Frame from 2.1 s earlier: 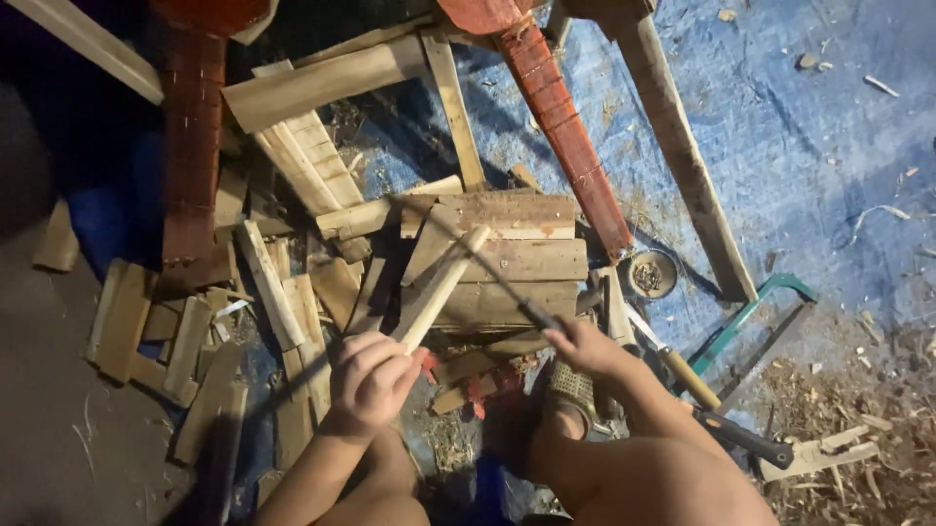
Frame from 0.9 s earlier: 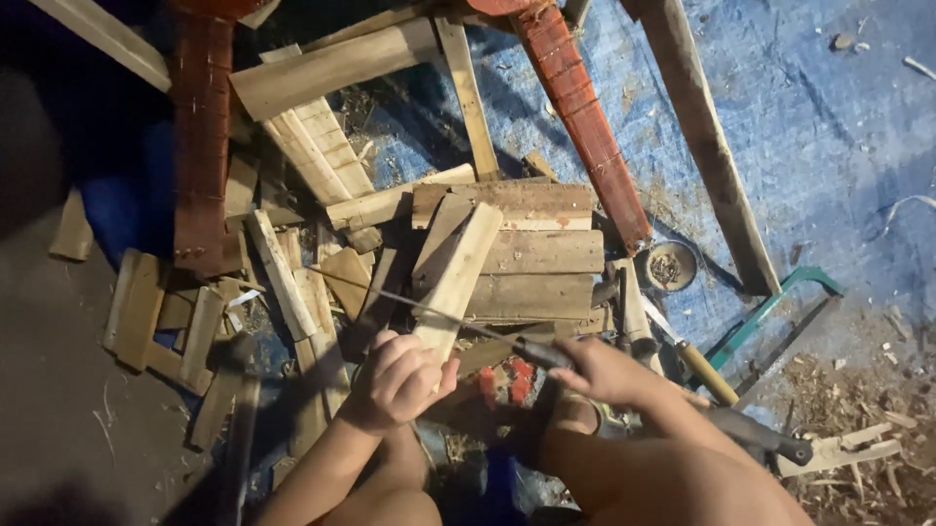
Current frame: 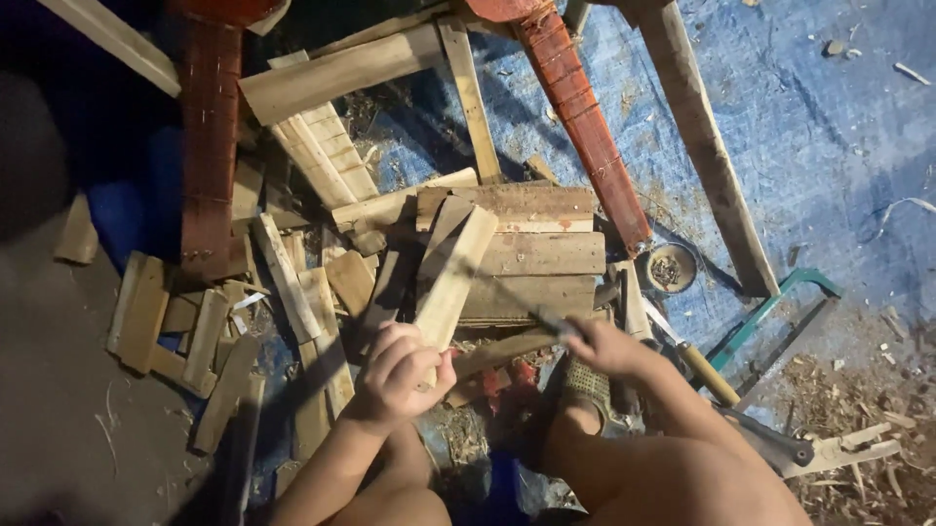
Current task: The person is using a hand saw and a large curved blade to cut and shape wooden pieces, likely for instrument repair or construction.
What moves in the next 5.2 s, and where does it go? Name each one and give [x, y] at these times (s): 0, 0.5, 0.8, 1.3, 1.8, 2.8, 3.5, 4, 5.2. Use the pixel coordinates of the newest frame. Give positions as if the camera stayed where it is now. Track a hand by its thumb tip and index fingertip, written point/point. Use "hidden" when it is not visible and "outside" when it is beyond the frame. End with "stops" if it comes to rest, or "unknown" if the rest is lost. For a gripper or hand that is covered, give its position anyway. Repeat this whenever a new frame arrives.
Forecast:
long curved blade with black handle: [519, 302] [484, 301] [490, 323] [499, 318] [520, 279] [521, 277] [497, 313] [494, 312] [516, 277]
long pale wooden slat: [452, 289] [450, 272] [449, 282] [450, 287] [450, 294] [453, 296] [419, 291] [430, 292] [436, 295]
left hand: [445, 346]/[438, 360] [434, 331]/[425, 345] [434, 338]/[423, 351] [440, 344]/[431, 359] [443, 353]/[432, 365] [457, 364]/[451, 369] [400, 330]/[380, 316] [409, 346]/[399, 330] [429, 343]/[405, 329]
right hand: [563, 344]/[564, 326] [553, 345]/[551, 331] [565, 367]/[567, 344] [558, 356]/[558, 332] [565, 327]/[571, 333] [573, 334]/[579, 346] [567, 364]/[571, 358] [570, 371]/[579, 367] [561, 335]/[567, 349]

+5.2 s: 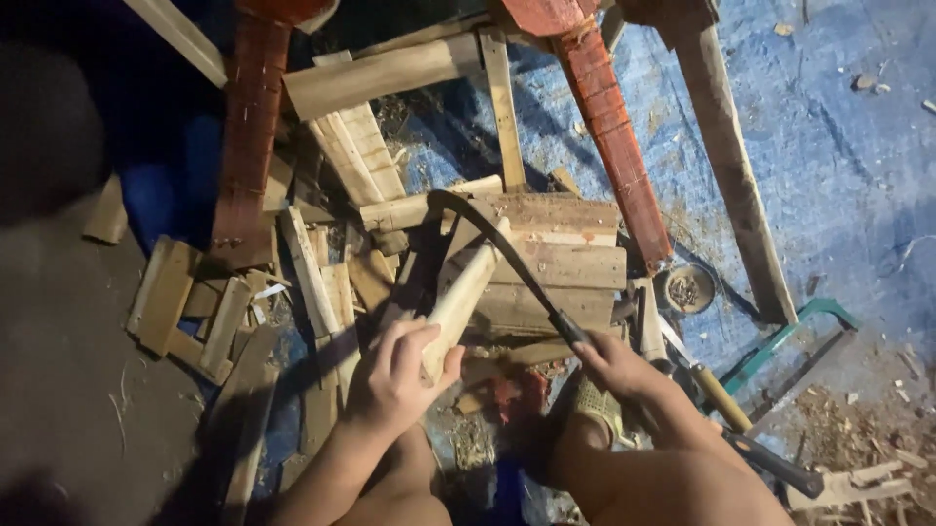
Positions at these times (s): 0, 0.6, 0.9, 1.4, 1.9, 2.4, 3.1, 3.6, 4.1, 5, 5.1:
long curved blade with black handle: [534, 288] [524, 288] [514, 297] [505, 287] [507, 284] [512, 274] [511, 276] [522, 259] [523, 268] [524, 298] [532, 290]
left hand: [452, 344]/[431, 327] [454, 345]/[441, 335] [446, 338]/[419, 322] [442, 345]/[420, 328] [435, 344]/[412, 331] [426, 341]/[405, 326] [428, 343]/[408, 329] [430, 348]/[411, 334] [421, 343]/[409, 321] [409, 356]/[422, 340] [428, 361]/[427, 350]
right hand: [576, 348]/[581, 362] [569, 351]/[575, 364] [566, 352]/[566, 361] [553, 340]/[552, 350] [557, 338]/[561, 344] [558, 328]/[564, 335] [556, 327]/[568, 327] [555, 310]/[570, 316] [558, 327]/[569, 330] [574, 351]/[571, 351] [579, 351]/[585, 362]

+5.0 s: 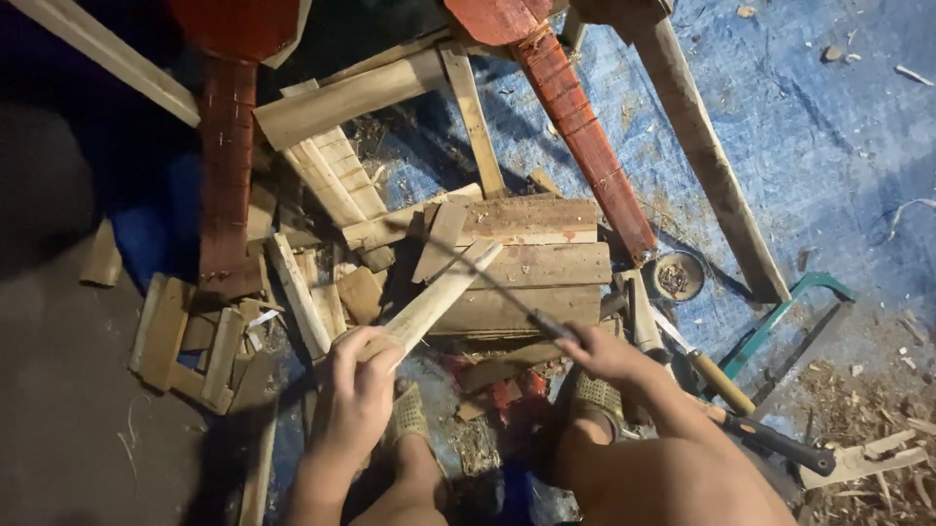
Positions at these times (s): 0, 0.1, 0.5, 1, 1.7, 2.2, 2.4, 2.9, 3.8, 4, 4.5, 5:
long curved blade with black handle: [509, 297] [516, 288] [500, 318] [508, 306] [489, 315] [515, 297] [513, 292] [523, 277] [557, 267] [555, 265] [558, 272] [550, 271]
long pale wooden slat: [430, 304] [431, 305] [442, 300] [451, 301] [458, 298] [465, 299] [463, 298] [458, 299] [308, 325] [293, 357] [302, 346] [296, 345]
left hand: [391, 366]/[399, 349] [410, 370]/[405, 358] [415, 358]/[413, 359] [435, 371]/[440, 376] [455, 377]/[470, 396] [481, 433]/[463, 383] [472, 427]/[467, 384] [451, 358]/[463, 368] [263, 426]/[260, 407] [262, 436]/[271, 424] [293, 428]/[294, 442] [399, 264]/[379, 260]
right hand: [562, 345]/[559, 345] [567, 344]/[573, 355] [558, 360]/[561, 356] [567, 350]/[571, 356] [562, 363]/[561, 356] [564, 342]/[567, 355] [560, 347]/[565, 355] [568, 333]/[570, 343] [583, 328]/[583, 336] [575, 328]/[579, 333] [573, 335]/[579, 339] [569, 336]/[579, 343]

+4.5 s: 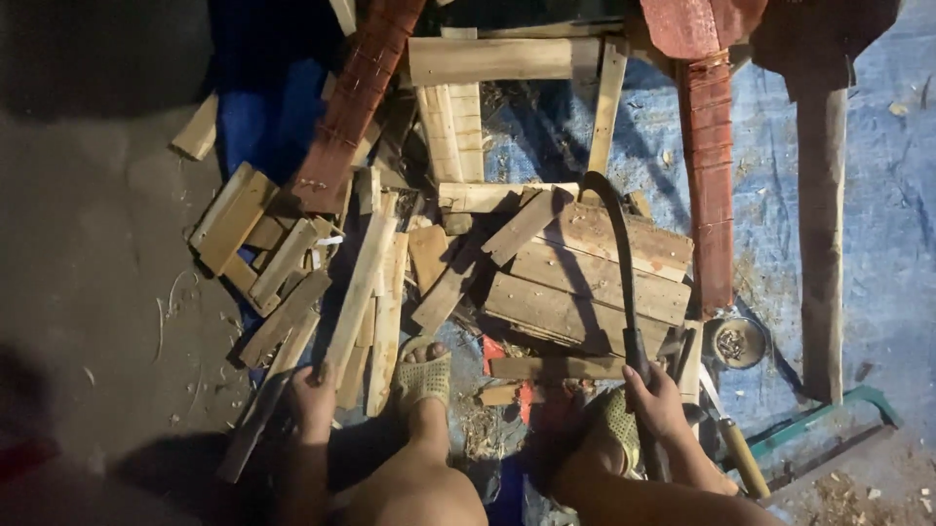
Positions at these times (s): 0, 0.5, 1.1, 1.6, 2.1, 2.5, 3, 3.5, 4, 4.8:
long curved blade with black handle: [630, 307] [623, 303] [615, 297] [604, 296] [592, 281] [608, 276] [596, 277] [597, 283] [597, 277] [611, 271]
short brown wooden slat: [525, 225] [525, 225] [553, 252] [555, 252] [553, 251] [560, 249] [557, 251] [550, 256] [553, 253] [558, 252]
left hand: [330, 364]/[325, 378] [486, 246]/[464, 236] [522, 272]/[509, 259] [525, 274]/[514, 263] [515, 267]/[511, 264] [518, 269]/[515, 267] [517, 270]/[514, 269] [523, 270]/[513, 264] stops
right hand: [627, 372]/[630, 379] [623, 372]/[628, 383] [625, 363]/[628, 370] [613, 356]/[618, 365] [599, 340]/[610, 350] [608, 342]/[621, 343] [603, 336]/[606, 350] [603, 344]/[608, 355] [604, 337]/[618, 349] [609, 337]/[624, 331]

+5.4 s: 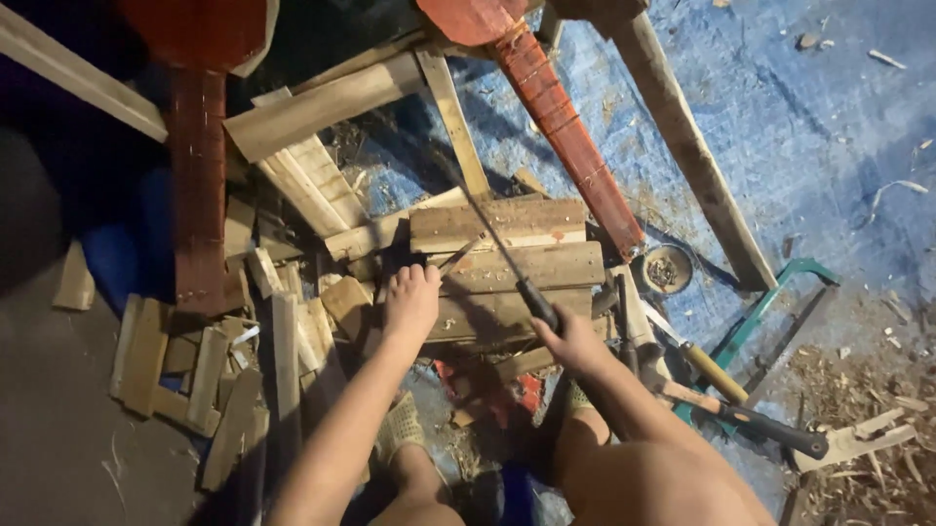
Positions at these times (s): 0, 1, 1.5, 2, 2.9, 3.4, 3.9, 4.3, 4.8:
long curved blade with black handle: [510, 260] [533, 237] [512, 269] [501, 259] [504, 265] [511, 270] [549, 245] [590, 210] [567, 232]
short brown wooden slat: [455, 257] [452, 260] [453, 258] [452, 254] [453, 256] [459, 271] [461, 265] [428, 263] [421, 265]
left hand: [441, 284]/[426, 282] [429, 281]/[425, 279] [428, 275]/[425, 279] [438, 279]/[427, 267] [437, 280]/[425, 276] [448, 288]/[435, 287] [450, 291]/[437, 290] [424, 280]/[414, 293] [411, 291]/[402, 289]
right hand: [530, 326]/[543, 322] [549, 307]/[560, 308] [536, 318]/[545, 328] [528, 311]/[542, 314] [531, 320]/[545, 321] [534, 323]/[540, 329] [557, 317]/[572, 309] [588, 290]/[602, 281] [573, 308]/[585, 289]

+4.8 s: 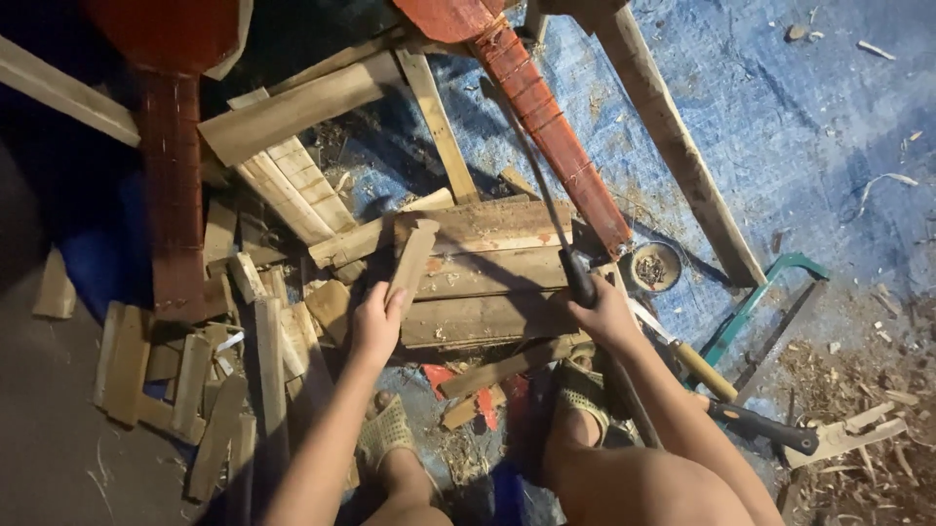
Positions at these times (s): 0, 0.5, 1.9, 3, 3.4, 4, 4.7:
long curved blade with black handle: [559, 231] [555, 228] [509, 264] [511, 261] [516, 246] [511, 259] [515, 262]
short brown wooden slat: [411, 266] [428, 269] [454, 258] [462, 254] stops
left hand: [401, 293]/[392, 291] [421, 298]/[404, 295] [446, 278]/[434, 274] [459, 267]/[442, 267] stops
right hand: [566, 308]/[578, 289] [565, 309]/[581, 292] [533, 317]/[546, 324] [536, 316]/[551, 318] [537, 307]/[552, 304] [534, 319]/[544, 329] [533, 309]/[545, 329]

